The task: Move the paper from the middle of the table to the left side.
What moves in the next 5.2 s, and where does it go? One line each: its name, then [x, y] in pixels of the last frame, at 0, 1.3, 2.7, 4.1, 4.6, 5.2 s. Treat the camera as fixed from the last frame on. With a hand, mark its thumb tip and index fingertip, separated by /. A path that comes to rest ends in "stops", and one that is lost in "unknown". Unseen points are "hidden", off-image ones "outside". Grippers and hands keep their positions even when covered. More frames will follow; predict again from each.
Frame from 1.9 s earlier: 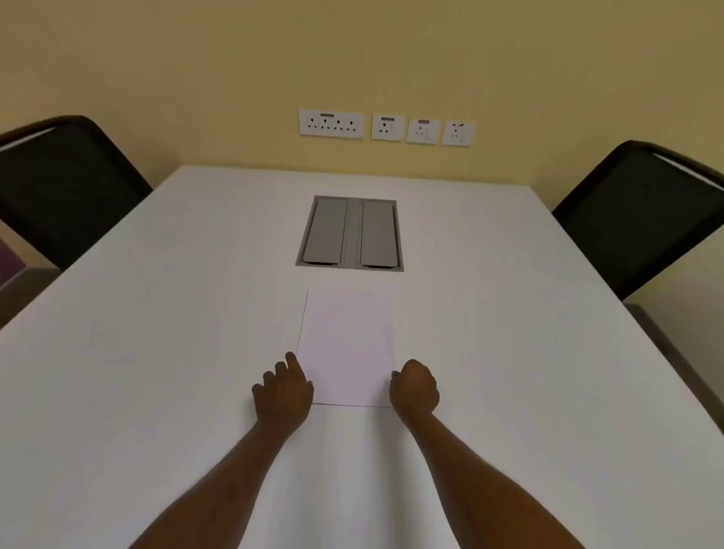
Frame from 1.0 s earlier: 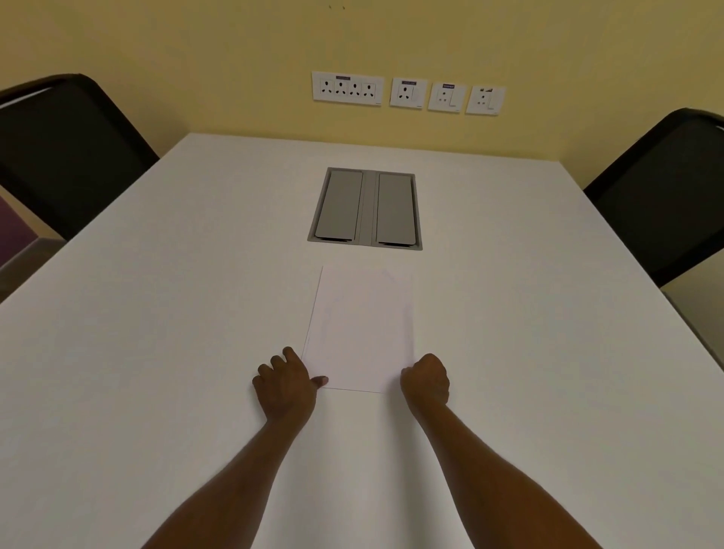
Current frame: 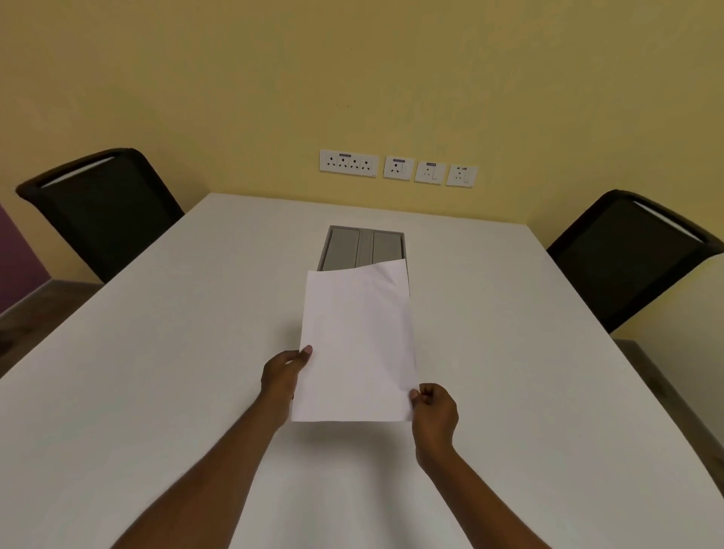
white paper sheet: [355, 343] hidden hidden outside outside [51, 101]

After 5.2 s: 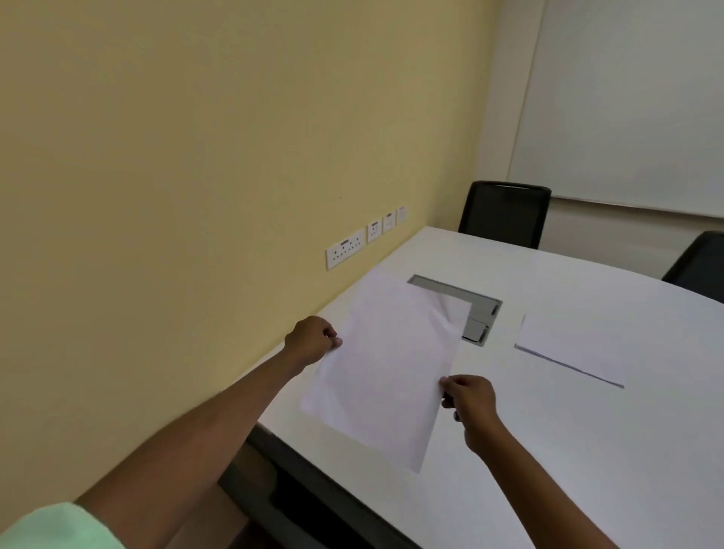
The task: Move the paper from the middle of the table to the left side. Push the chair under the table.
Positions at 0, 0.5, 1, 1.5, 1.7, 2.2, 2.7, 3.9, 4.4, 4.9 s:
white paper sheet: [388, 364] [368, 381] [377, 406] [381, 415] [381, 414] [383, 406] stops
left hand: [338, 343]/[332, 345] [338, 360]/[332, 359] [350, 385]/[346, 384] [354, 397]/[348, 394] [355, 398]/[346, 394] [354, 407]/[349, 387] [432, 378]/[422, 383] unknown
right hand: [444, 385]/[439, 397] [403, 393]/[400, 401] [411, 424]/[409, 428] [417, 432]/[418, 429] [415, 432]/[418, 429] [419, 416]/[424, 423] [437, 396]/[461, 391] unknown

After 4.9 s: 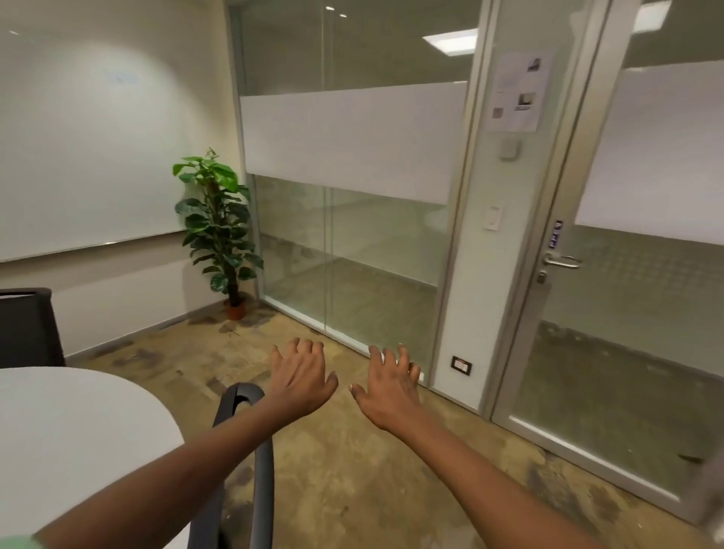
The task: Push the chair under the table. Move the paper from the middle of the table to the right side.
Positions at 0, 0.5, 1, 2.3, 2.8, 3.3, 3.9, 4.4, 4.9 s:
left hand: [336, 374]/[316, 359] [325, 287]/[306, 284] [259, 264]/[240, 252] [0, 344]/outside outside outside outside outside outside
right hand: [348, 382]/[373, 348] [330, 287]/[337, 268] [259, 257]/[258, 239] [4, 319]/outside outside outside outside outside outside

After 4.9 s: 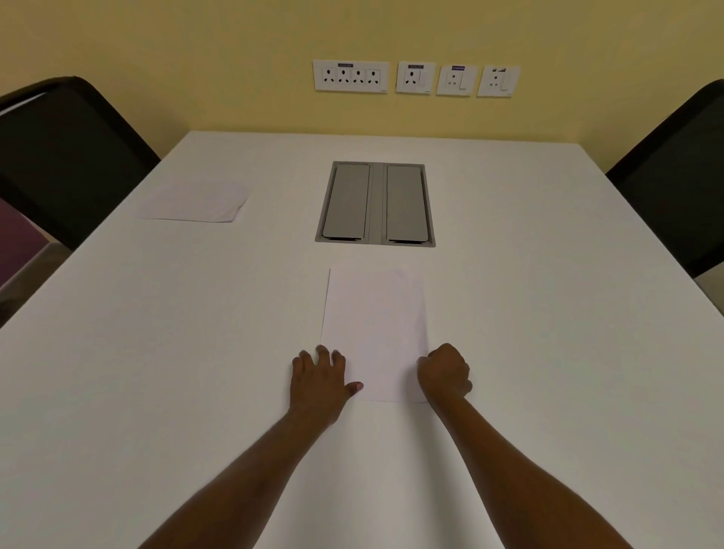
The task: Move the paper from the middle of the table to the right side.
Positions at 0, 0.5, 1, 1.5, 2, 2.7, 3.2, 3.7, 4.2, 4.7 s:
white paper sheet: [376, 333] [378, 332] [382, 333] [376, 317] [350, 336] [187, 533] outside outside outside [181, 491]
left hand: [356, 379]/[331, 349] [356, 369]/[328, 337] [354, 369]/[327, 340] [342, 349]/[314, 338] [280, 352]/[278, 360] [94, 511]/[93, 511] outside outside [87, 541]/[70, 547] [219, 426]/[210, 430]
right hand: [431, 363]/[431, 361] [431, 352]/[435, 360] [436, 354]/[438, 360] [441, 351]/[433, 349] [413, 399]/[413, 395] outside outside outside outside [351, 478]/[361, 523]

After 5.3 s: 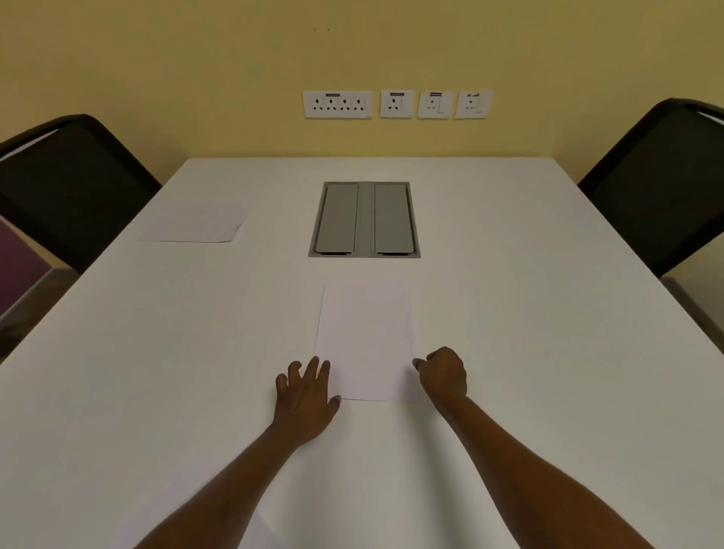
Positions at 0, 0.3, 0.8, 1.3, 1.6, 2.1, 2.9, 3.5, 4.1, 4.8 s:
white paper sheet: [366, 340] [366, 340] [366, 339] [367, 337] [372, 338] [384, 335] [456, 385] [610, 471] [651, 529] [616, 544]
left hand: [337, 394]/[324, 361] [346, 392]/[333, 364] [348, 390]/[333, 365] [347, 390]/[330, 366] [347, 387]/[329, 362] [348, 378]/[329, 352] [397, 409]/[383, 397] outside outside outside
right hand: [416, 359]/[427, 362] [408, 359]/[423, 363] [409, 359]/[416, 362] [420, 352]/[419, 355] [424, 350]/[425, 352] [437, 355]/[434, 352] [604, 443]/[630, 462] outside outside outside

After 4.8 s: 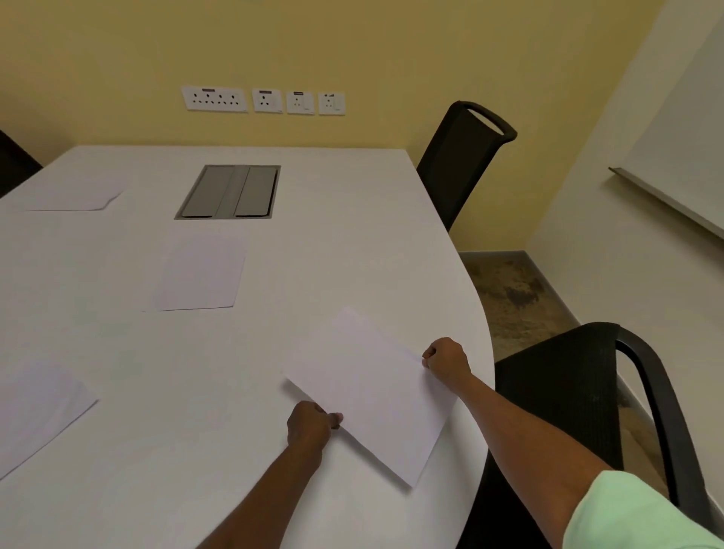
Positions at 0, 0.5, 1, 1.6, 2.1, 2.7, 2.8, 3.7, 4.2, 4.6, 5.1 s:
white paper sheet: [374, 393] [380, 407] [383, 381] stops
white paper sheet: [201, 272] [201, 272] [201, 272] [201, 272] [201, 272] [199, 279] [198, 278] [249, 200] [419, 243] outside outside
left hand: [344, 417]/[330, 424] [342, 418]/[326, 423] [263, 376]/[264, 394] [138, 305]/[123, 304] [138, 293]/[131, 288] [156, 281]/[150, 284] [157, 281]/[150, 285] [180, 212]/[165, 208] [294, 265]/[287, 251] [633, 531]/[635, 531] outside
right hand: [434, 362]/[428, 362] [431, 367]/[430, 369] [385, 336]/[385, 339] [270, 293]/[268, 295] [235, 285]/[237, 281] [223, 281]/[228, 281] [222, 282]/[224, 280] [292, 221]/[292, 227] [540, 305]/[535, 331] outside outside

